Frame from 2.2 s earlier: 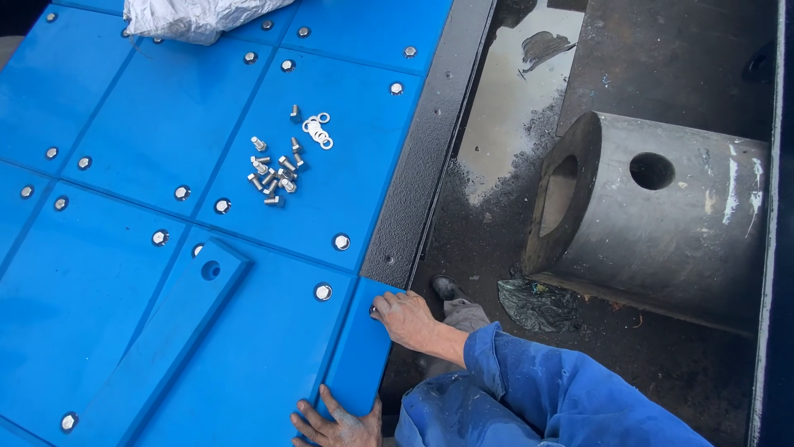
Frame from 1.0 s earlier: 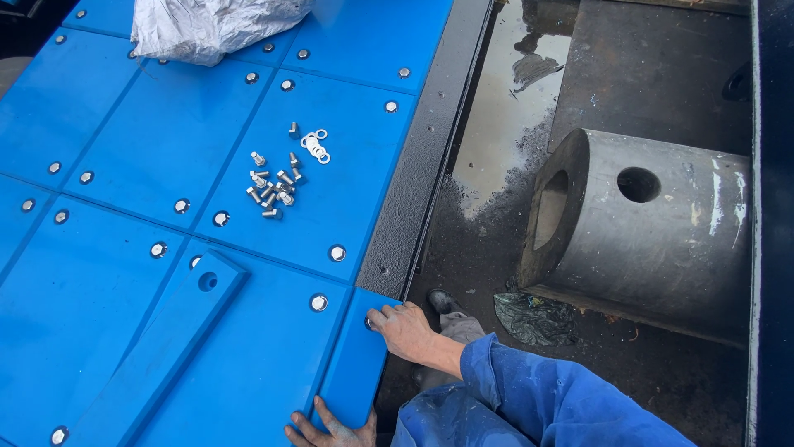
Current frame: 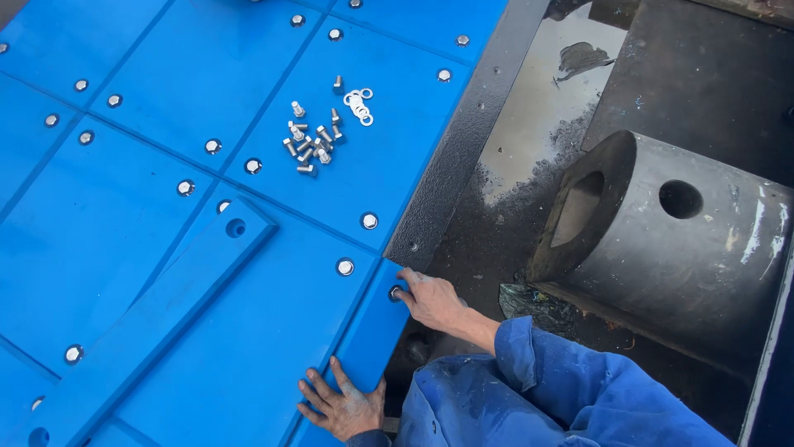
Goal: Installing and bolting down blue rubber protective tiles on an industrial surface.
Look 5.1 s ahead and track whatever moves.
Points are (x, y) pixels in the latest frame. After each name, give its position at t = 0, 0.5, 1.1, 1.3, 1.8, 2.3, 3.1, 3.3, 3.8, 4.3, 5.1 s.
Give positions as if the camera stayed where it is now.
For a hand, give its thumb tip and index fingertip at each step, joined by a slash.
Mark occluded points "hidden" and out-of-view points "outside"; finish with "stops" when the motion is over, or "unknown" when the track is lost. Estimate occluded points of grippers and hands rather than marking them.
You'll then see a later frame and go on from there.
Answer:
blue edge strip with mitred end: (354, 366) (343, 408) (346, 418) (341, 413) (336, 421) (336, 421) (336, 421) (336, 421) (350, 384) (340, 388) (339, 403)
steel hex bolt: hidden (333, 130) (335, 132) (339, 137) (327, 325) outside outside outside outside outside outside
flat metal washer: hidden (359, 116) (347, 205) (342, 239) (328, 337) outside outside outside outside outside outside
left hand: (381, 383)/(331, 361) (383, 409)/(328, 385) (371, 420)/outside (365, 415)/outside (322, 356)/(308, 343) outside outside outside outside outside outside
right hand: (397, 292)/(402, 275) (363, 131)/(367, 116) (340, 133)/(332, 126) (339, 142)/(335, 135) (333, 319)/(329, 317) outside outside outside outside outside outside

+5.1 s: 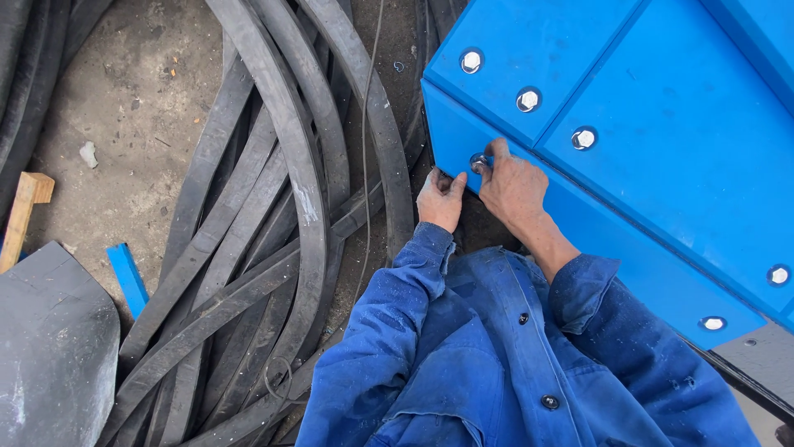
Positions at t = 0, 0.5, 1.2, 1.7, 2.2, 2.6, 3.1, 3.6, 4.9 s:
steel hex bolt: (479, 163) (485, 162) (483, 165) (495, 168) (489, 166) (495, 167) (487, 167) stops
left hand: (464, 179)/(448, 167) (478, 171)/(475, 161) (481, 175)/(482, 157) (493, 178)/(498, 165) (493, 174)/(485, 161) (498, 177)/(495, 163) (487, 175)/(485, 160) (490, 174)/(488, 159) (489, 172)/(475, 161)
right hand: (479, 167)/(491, 158) (491, 182)/(502, 169) (498, 222)/(535, 157) (502, 225)/(540, 159) (504, 223)/(543, 159) (504, 223)/(543, 159) (499, 223)/(533, 159) stops

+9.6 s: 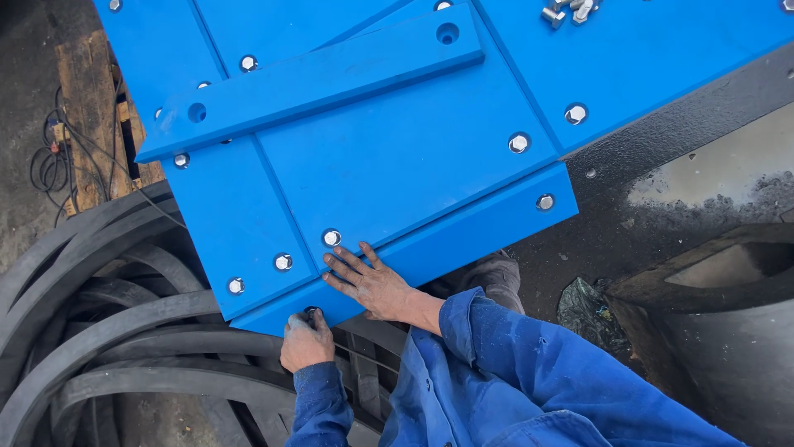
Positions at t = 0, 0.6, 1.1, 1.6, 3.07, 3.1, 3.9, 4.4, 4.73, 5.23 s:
blue edge strip with mitred end: (422, 252) (421, 254) (420, 255) (420, 253) (465, 241) (465, 241) hidden hidden hidden hidden
right hand: (367, 322)/(322, 278) (366, 322)/(321, 280) (365, 322)/(320, 279) (367, 322)/(321, 276) (539, 282)/(527, 247) (564, 278)/(554, 245) outside outside outside outside

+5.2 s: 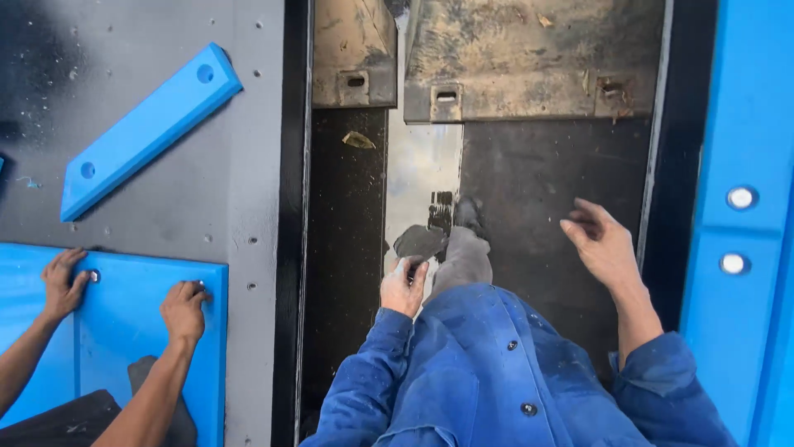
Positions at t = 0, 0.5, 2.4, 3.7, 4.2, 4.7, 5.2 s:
stack of blue rectangular strips: hidden hidden outside outside (589, 33) (682, 329) outside
blue rectangular two-hole strip: hidden hidden hidden outside (603, 17) (708, 361) outside
left hand: (423, 267)/(417, 264) (415, 28)/(407, 33) outside outside outside (775, 365)/(731, 355) outside
right hand: (564, 225)/(579, 201) (536, 58)/(552, 46) outside outside (529, 75)/(609, 109) (618, 347)/(628, 400) outside

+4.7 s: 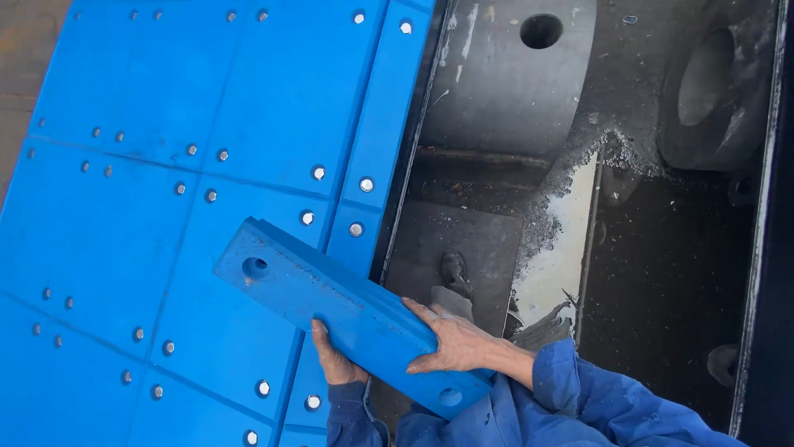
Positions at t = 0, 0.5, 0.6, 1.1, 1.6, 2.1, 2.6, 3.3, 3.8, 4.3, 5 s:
stack of blue rectangular strips: (354, 323) (456, 159) (494, 139) (654, 43) outside outside outside outside stops
blue rectangular two-hole strip: (350, 330) (462, 150) (504, 127) (685, 14) outside outside outside outside outside outside outside
left hand: (314, 326)/(330, 304) (441, 129)/(440, 136) (486, 100)/(484, 112) outside/(663, 13) outside outside outside outside outside outside outside
right hand: (413, 374)/(407, 297) (498, 208)/(530, 163) (534, 185)/(571, 146) (701, 72)/(744, 54) outside outside outside outside outside outside outside

